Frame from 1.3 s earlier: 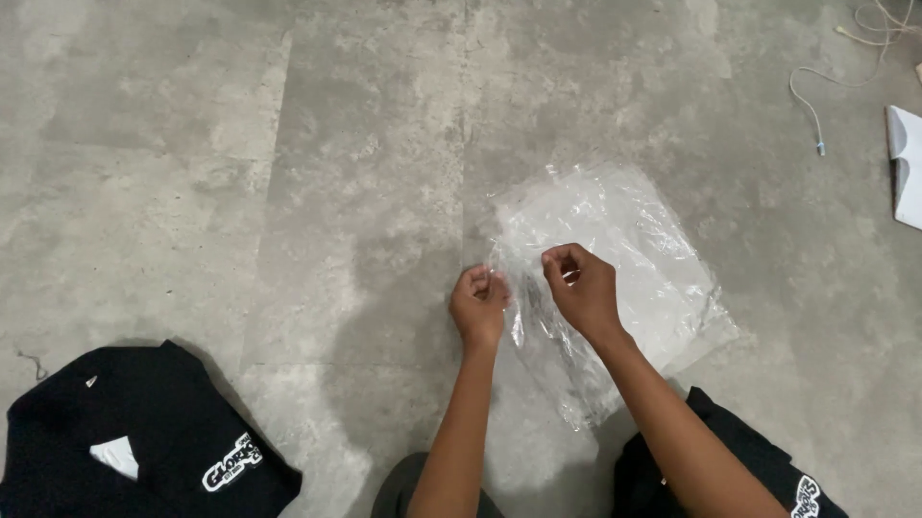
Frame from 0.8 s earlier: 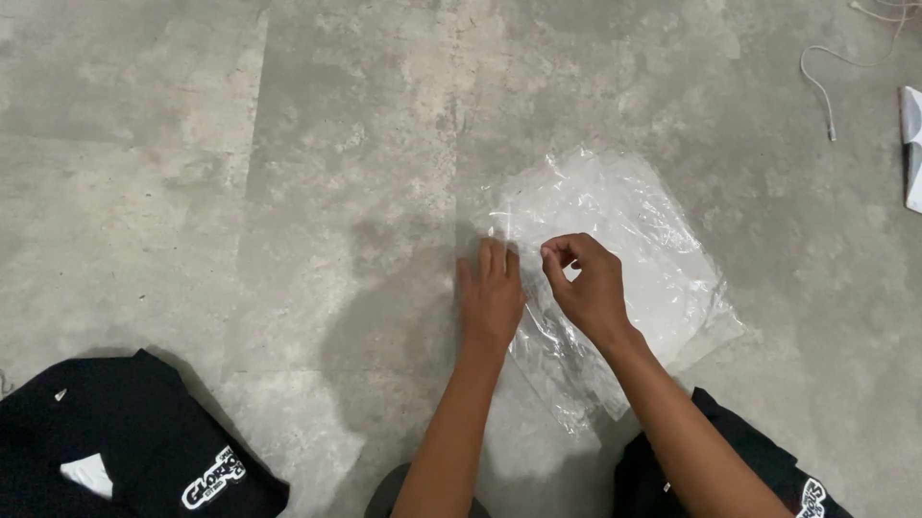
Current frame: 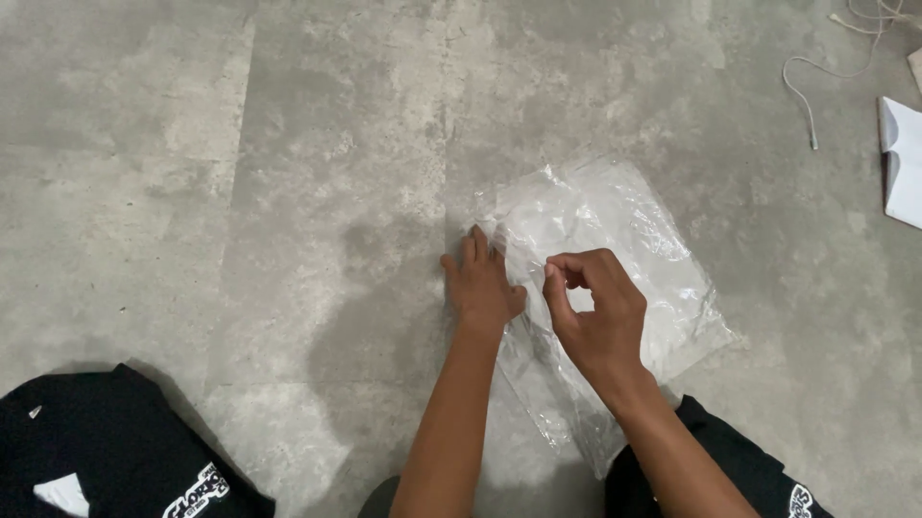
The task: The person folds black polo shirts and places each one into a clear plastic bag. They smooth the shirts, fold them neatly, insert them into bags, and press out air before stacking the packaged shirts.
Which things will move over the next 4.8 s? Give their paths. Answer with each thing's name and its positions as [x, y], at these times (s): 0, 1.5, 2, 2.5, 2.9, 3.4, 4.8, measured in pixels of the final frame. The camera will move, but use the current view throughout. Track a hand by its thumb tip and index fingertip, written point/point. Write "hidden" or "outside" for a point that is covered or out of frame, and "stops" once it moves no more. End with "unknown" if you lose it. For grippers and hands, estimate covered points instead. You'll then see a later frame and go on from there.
clear plastic bag: [598, 328] [537, 365] [305, 511] outside outside outside outside
left hand: [514, 285]/[496, 248] [394, 279]/[397, 268] [207, 462]/[205, 398] outside outside outside outside
right hand: [551, 265]/[550, 265] [435, 316]/[439, 303] [183, 505]/[195, 445] [27, 438]/[15, 417] outside/[48, 490] [85, 512]/[88, 494] [174, 460]/[181, 452]

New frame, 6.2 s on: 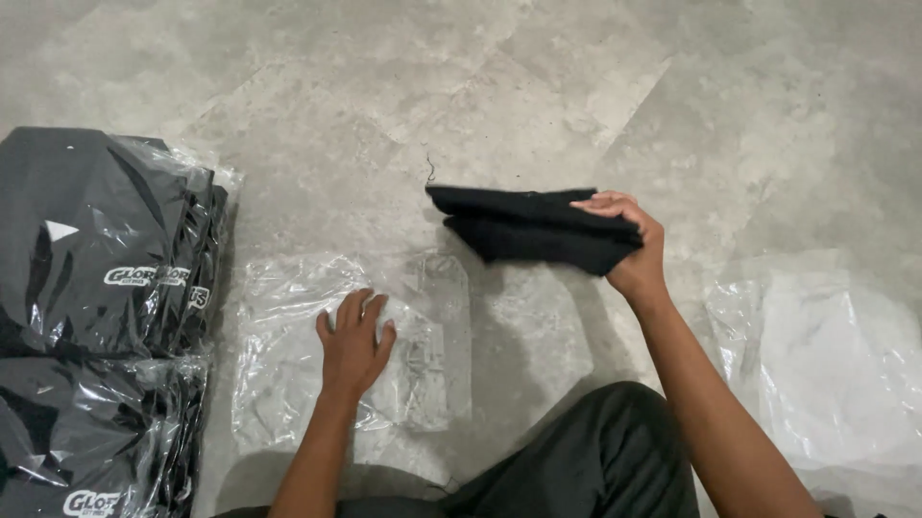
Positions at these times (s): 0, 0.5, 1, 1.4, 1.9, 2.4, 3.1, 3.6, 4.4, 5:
clear plastic bag: [353, 353] [348, 356] [342, 351] [342, 351] [342, 351] [342, 351] [342, 351] [334, 346] [308, 321] [314, 303]
folded black polo shirt: [533, 227] [548, 266] [548, 265] [549, 271] [557, 272] [562, 277] [576, 301] [567, 304] [502, 305] [496, 345]
left hand: [389, 323]/[384, 299] [387, 329]/[379, 302] [507, 276]/[469, 253] [505, 275]/[505, 280] [549, 290]/[536, 283] [555, 294]/[538, 272] [568, 334]/[502, 285] [419, 359]/[409, 334] [389, 321]/[386, 326] [412, 302]/[410, 308]
right hand: [568, 228]/[585, 221] [629, 275]/[619, 273] [577, 266]/[606, 262] [582, 268]/[596, 270] [541, 260]/[587, 243] [538, 267]/[593, 252] [553, 303]/[617, 281] [547, 314]/[604, 292] [521, 342]/[526, 247] [491, 381]/[490, 301]

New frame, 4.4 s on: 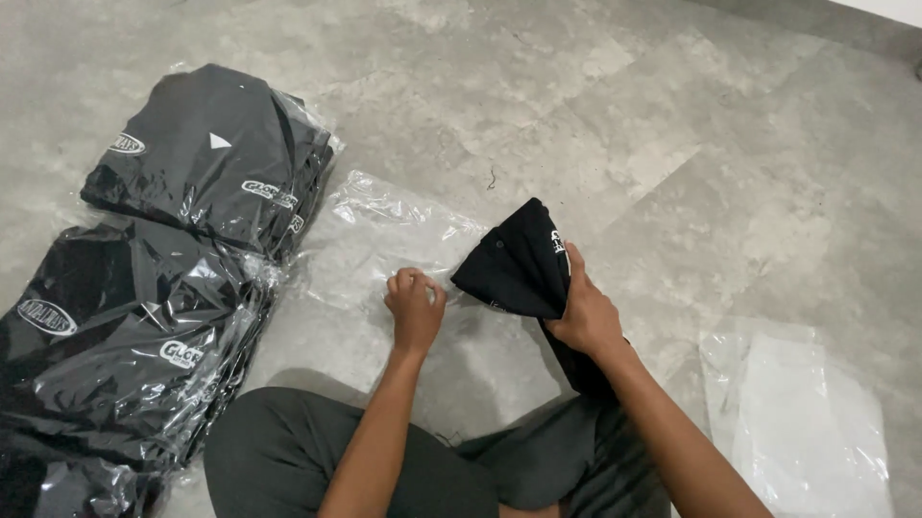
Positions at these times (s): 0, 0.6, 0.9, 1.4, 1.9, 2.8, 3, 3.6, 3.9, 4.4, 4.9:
clear plastic bag: [377, 266] [399, 245] [428, 232] [436, 237] [432, 243] [492, 249] [482, 239] [464, 230] [456, 222] [441, 209] [448, 214]
folded black polo shirt: [540, 288] [523, 326] [519, 320] [486, 303] [476, 297] [512, 298] [500, 289] [490, 285] [471, 258] [447, 220] [448, 215]
left hand: [434, 290]/[430, 293] [465, 272]/[462, 277] [467, 283]/[462, 288] [476, 301]/[471, 301] [462, 336]/[423, 327] [465, 338]/[456, 312] [470, 341]/[455, 315] [464, 318]/[461, 321] stops
right hand: [550, 320]/[571, 244] [516, 351]/[526, 289] [508, 333]/[523, 284] [476, 322]/[503, 272] [469, 314]/[499, 280] [502, 306]/[539, 273] [493, 298]/[530, 265] [484, 291]/[522, 258] [462, 263]/[497, 235] [446, 232]/[490, 183] [441, 206]/[475, 184]

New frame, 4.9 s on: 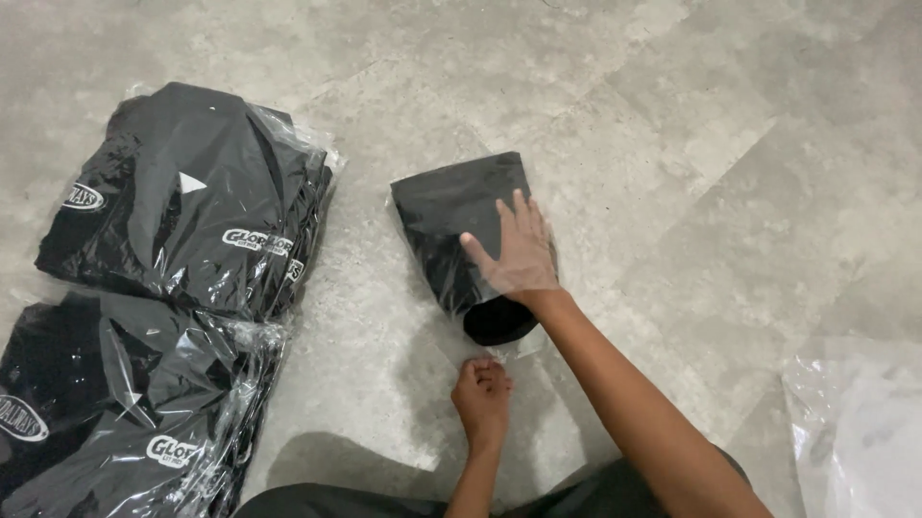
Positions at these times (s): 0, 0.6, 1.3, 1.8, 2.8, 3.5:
clear plastic bag: [473, 248] [468, 250] [479, 284] [479, 284] [478, 293] [479, 294]
folded black polo shirt: [473, 242] [468, 236] [473, 265] [475, 265] [478, 282] [478, 282]
left hand: [494, 360]/[498, 366] [492, 362]/[500, 373] [469, 395]/[475, 404] [445, 365]/[453, 333] [423, 410]/[435, 397] [419, 410]/[422, 396]
right hand: [464, 237]/[502, 199] [435, 293]/[463, 218] [609, 370]/[596, 355] [552, 344]/[544, 319] [582, 381]/[564, 375] [579, 390]/[585, 375]

